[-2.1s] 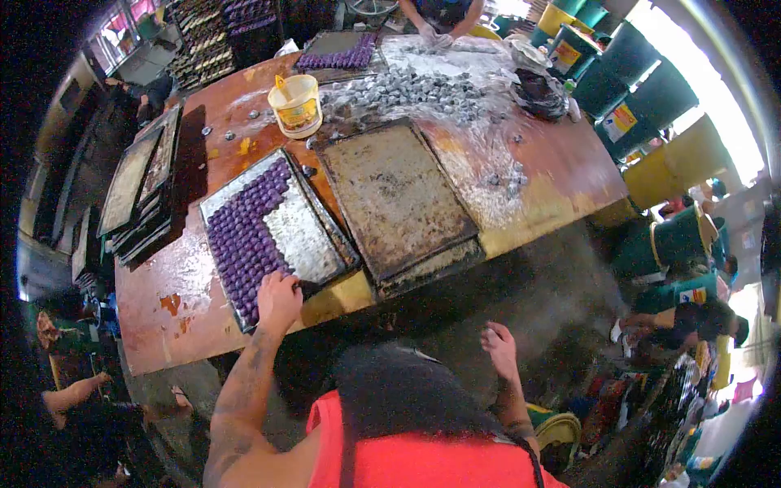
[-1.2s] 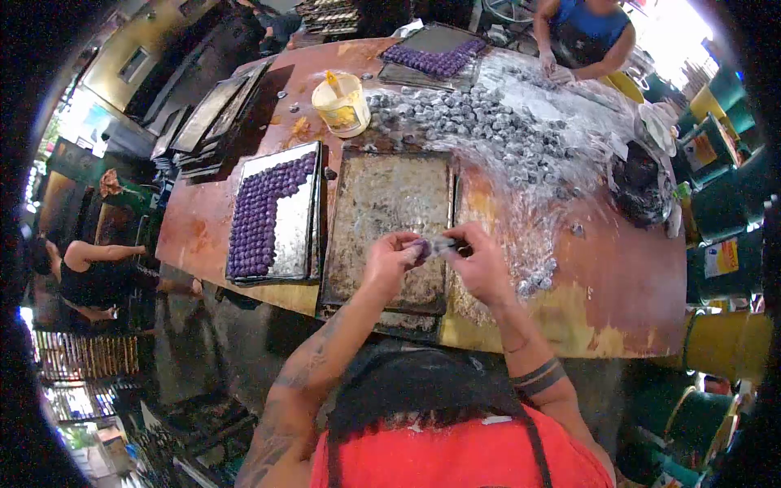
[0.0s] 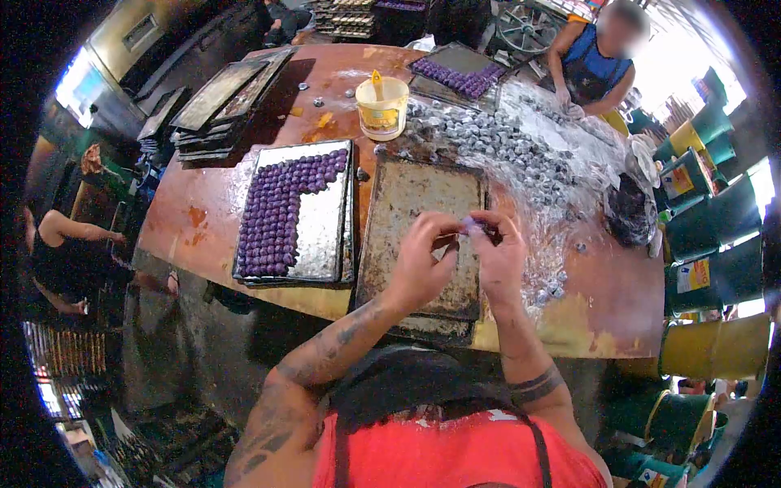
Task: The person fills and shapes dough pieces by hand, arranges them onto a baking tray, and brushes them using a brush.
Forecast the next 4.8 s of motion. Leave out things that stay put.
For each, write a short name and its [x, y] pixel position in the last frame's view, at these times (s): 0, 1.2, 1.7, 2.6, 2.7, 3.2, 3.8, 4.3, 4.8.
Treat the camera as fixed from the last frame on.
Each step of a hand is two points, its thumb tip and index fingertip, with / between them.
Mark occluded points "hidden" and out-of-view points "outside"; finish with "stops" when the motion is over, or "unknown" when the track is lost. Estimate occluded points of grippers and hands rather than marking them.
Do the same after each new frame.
purple dough piece: [467, 224] [474, 297] stops
purple dough piece: hidden hidden [550, 284] [428, 243] [447, 247] [465, 230] [472, 258] [478, 255] [462, 240]
left hand: [454, 241]/[456, 227] [453, 279]/[446, 248] [402, 281]/[399, 277] [432, 249]/[430, 234] [440, 251]/[438, 237] [461, 243]/[456, 227] [478, 247]/[477, 240] [481, 253]/[481, 248] [463, 241]/[457, 228]
right hand: [471, 229]/[475, 210] [472, 297]/[471, 290] [541, 297]/[539, 280] [443, 254]/[440, 235] [453, 256]/[456, 230] [472, 237]/[476, 221] [462, 265]/[465, 242] [459, 271]/[465, 249] [468, 256]/[473, 240]

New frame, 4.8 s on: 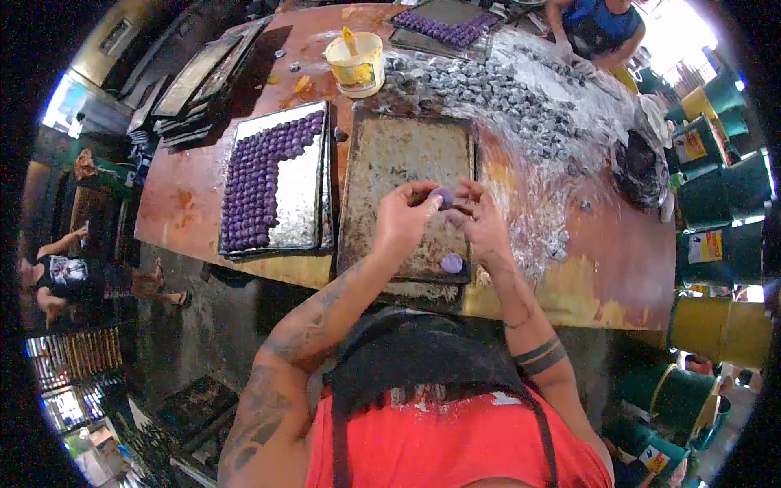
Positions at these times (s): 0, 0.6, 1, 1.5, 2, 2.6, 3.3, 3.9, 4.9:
purple dough piece: [443, 198] [451, 254] [452, 238] stops
purple dough piece: hidden hidden [556, 252] [517, 238] [407, 209] [434, 195] [433, 211] [454, 227] hidden
dark purple filling ball: hidden hidden [257, 214] [272, 209] [397, 209] hidden hidden hidden hidden
left hand: [440, 198]/[434, 184] [413, 241]/[407, 221] [267, 221]/[268, 216] [272, 211]/[266, 204] [401, 217]/[402, 199] [424, 204]/[423, 185] [429, 214]/[427, 206] [393, 233]/[396, 215] [347, 201]/[353, 187]
right hand: [448, 215]/[454, 197] [444, 261]/[448, 238] [548, 257]/[562, 247] [515, 243]/[519, 230] [411, 213]/[411, 197] [435, 201]/[442, 180] [428, 232]/[435, 207] [444, 244]/[446, 221] [354, 209]/[349, 189]

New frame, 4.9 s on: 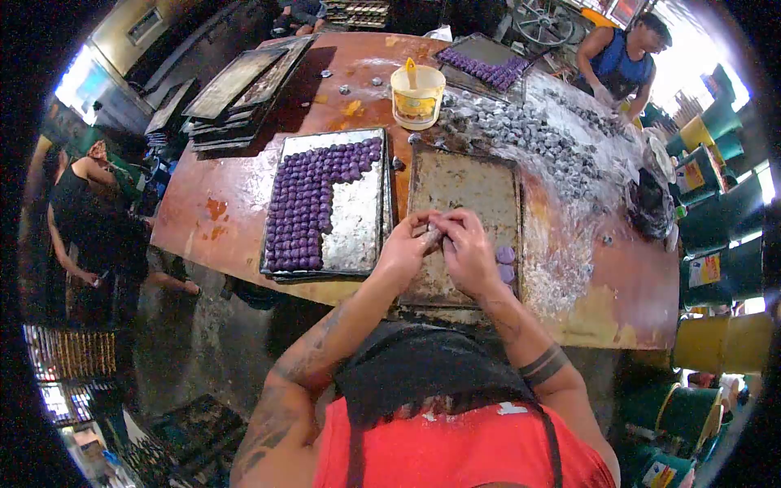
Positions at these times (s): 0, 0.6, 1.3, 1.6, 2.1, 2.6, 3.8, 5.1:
purple dough piece: [434, 228] [483, 206] [497, 231] [508, 235] stops
purple dough piece: hidden hidden hidden hidden hidden [578, 283] [493, 211] [503, 221]
dark purple filling ball: hidden hidden hidden hidden [347, 213] [383, 217] hidden hidden
left hand: [439, 231]/[440, 217] [479, 213]/[473, 201] [496, 240]/[492, 225] [482, 253]/[483, 217] [352, 225]/[351, 218] [382, 220]/[381, 212] [494, 205]/[490, 197] [474, 257]/[468, 248]
right hand: [443, 238]/[441, 219] [482, 223]/[488, 201] [503, 246]/[505, 235] [514, 238]/[515, 225] [577, 253]/[581, 245] [568, 289]/[575, 280] [504, 217]/[508, 202] [550, 188]/[554, 181]

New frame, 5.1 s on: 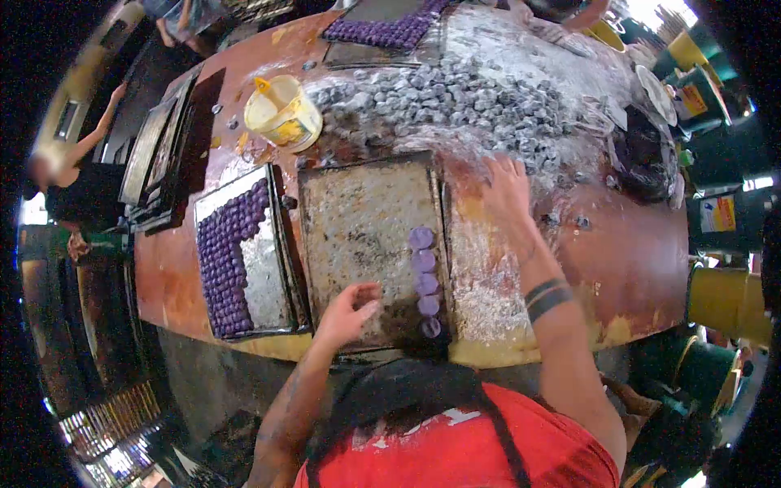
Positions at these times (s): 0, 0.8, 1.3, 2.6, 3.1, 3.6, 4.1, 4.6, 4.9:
purple dough piece: hidden hidden [526, 258] [353, 305] [380, 309] [416, 222] [411, 217] stops
purple dough piece: hidden hidden hidden hidden hidden hidden hidden [519, 262] [331, 293]
dark purple filling ball: hidden hidden hidden hidden hidden hidden hidden [245, 223] [328, 276]
handful of floured dough pieces: [549, 167] [505, 143] [502, 252] stops
left hand: [375, 305]/[373, 289] [368, 309]/[364, 294] [251, 234]/[249, 229] [351, 299]/[349, 278] [375, 306]/[387, 283] [396, 286]/[376, 251] [314, 259]/[312, 256] [251, 225]/[249, 224] [325, 276]/[322, 265]
right hand: [478, 181]/[486, 167] [492, 150]/[507, 139] [512, 258]/[527, 245] [355, 314]/[356, 300] [375, 312]/[368, 295] [415, 220]/[420, 213] [512, 202]/[516, 187] [542, 239]/[530, 244] [334, 295]/[333, 282]

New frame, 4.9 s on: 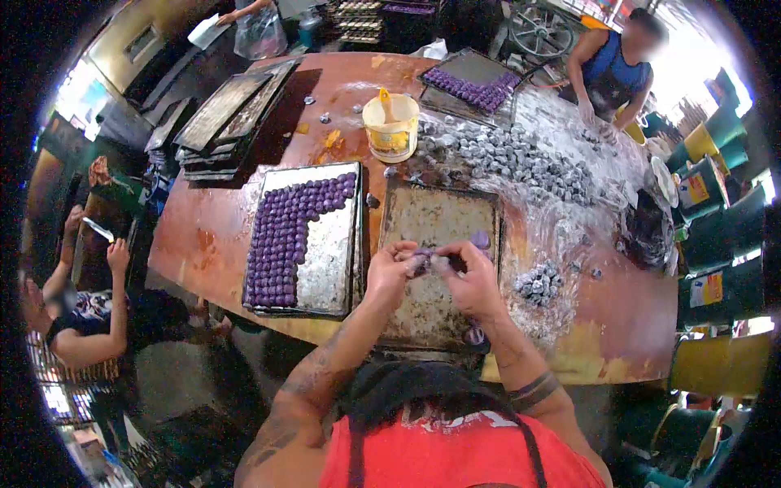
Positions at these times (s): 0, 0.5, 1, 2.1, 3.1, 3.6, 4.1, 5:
purple dough piece: [441, 262] [463, 263] [467, 250] [484, 219] stops
purple dough piece: hidden hidden hidden hidden [445, 258] [458, 258] [467, 255] [462, 325]
dark purple filling ball: hidden hidden hidden [357, 185] [410, 247] hidden hidden hidden
left hand: [420, 257]/[417, 249] [454, 268]/[455, 255] [460, 246]/[458, 237] [367, 199]/[371, 190] [405, 244]/[404, 237] [455, 260]/[453, 246] [462, 249]/[462, 237] [447, 310]/[449, 272]
right hand: [443, 265]/[443, 255] [462, 268]/[466, 257] [474, 267]/[479, 251] [475, 221]/[481, 209] [446, 271]/[452, 254] [461, 271]/[462, 259] [471, 266]/[472, 247] [469, 327]/[470, 316]

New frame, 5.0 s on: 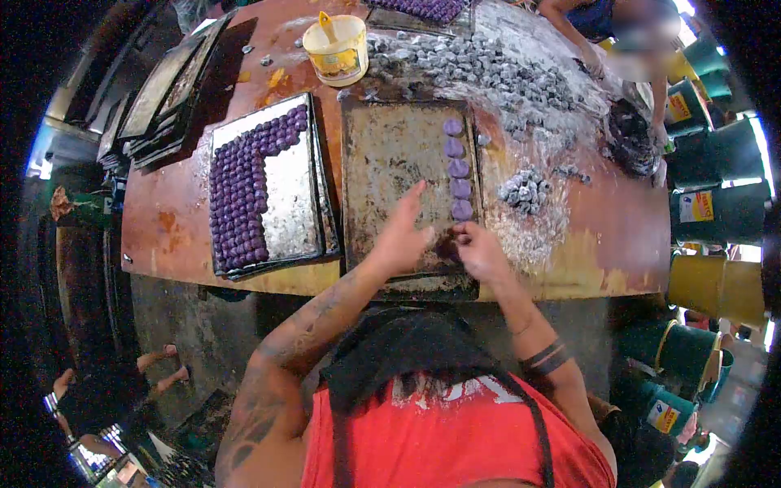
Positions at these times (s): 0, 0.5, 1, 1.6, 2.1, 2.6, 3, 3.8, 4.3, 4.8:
purple dough piece: hidden hidden [562, 222] [383, 182] [398, 153] [393, 174] [414, 174] [438, 231] [438, 231] hidden
purple dough piece: hidden hidden hidden hidden hidden hidden hidden hidden [501, 231] [326, 196]
dark purple filling ball: hidden hidden [259, 168] [375, 190] hidden hidden hidden hidden hidden hidden
dark purple filling ball: hidden hidden hidden hidden hidden hidden hidden hidden [255, 166] [322, 206]
left hand: [429, 229]/[425, 187] [403, 232]/[406, 220] [259, 171]/[250, 171] [378, 187]/[372, 172] [386, 159]/[381, 146] [394, 174]/[385, 155] [416, 184]/[410, 173] [365, 234]/[361, 225] [263, 172]/[258, 171] [321, 200]/[324, 185]
right hand: [457, 245]/[457, 233] [481, 220]/[475, 204] [561, 210]/[561, 206] [396, 188]/[388, 173] [397, 155]/[393, 144] [384, 195]/[375, 159] [412, 202]/[419, 183] [504, 197]/[498, 183] [505, 217]/[501, 227] [335, 203]/[322, 190]

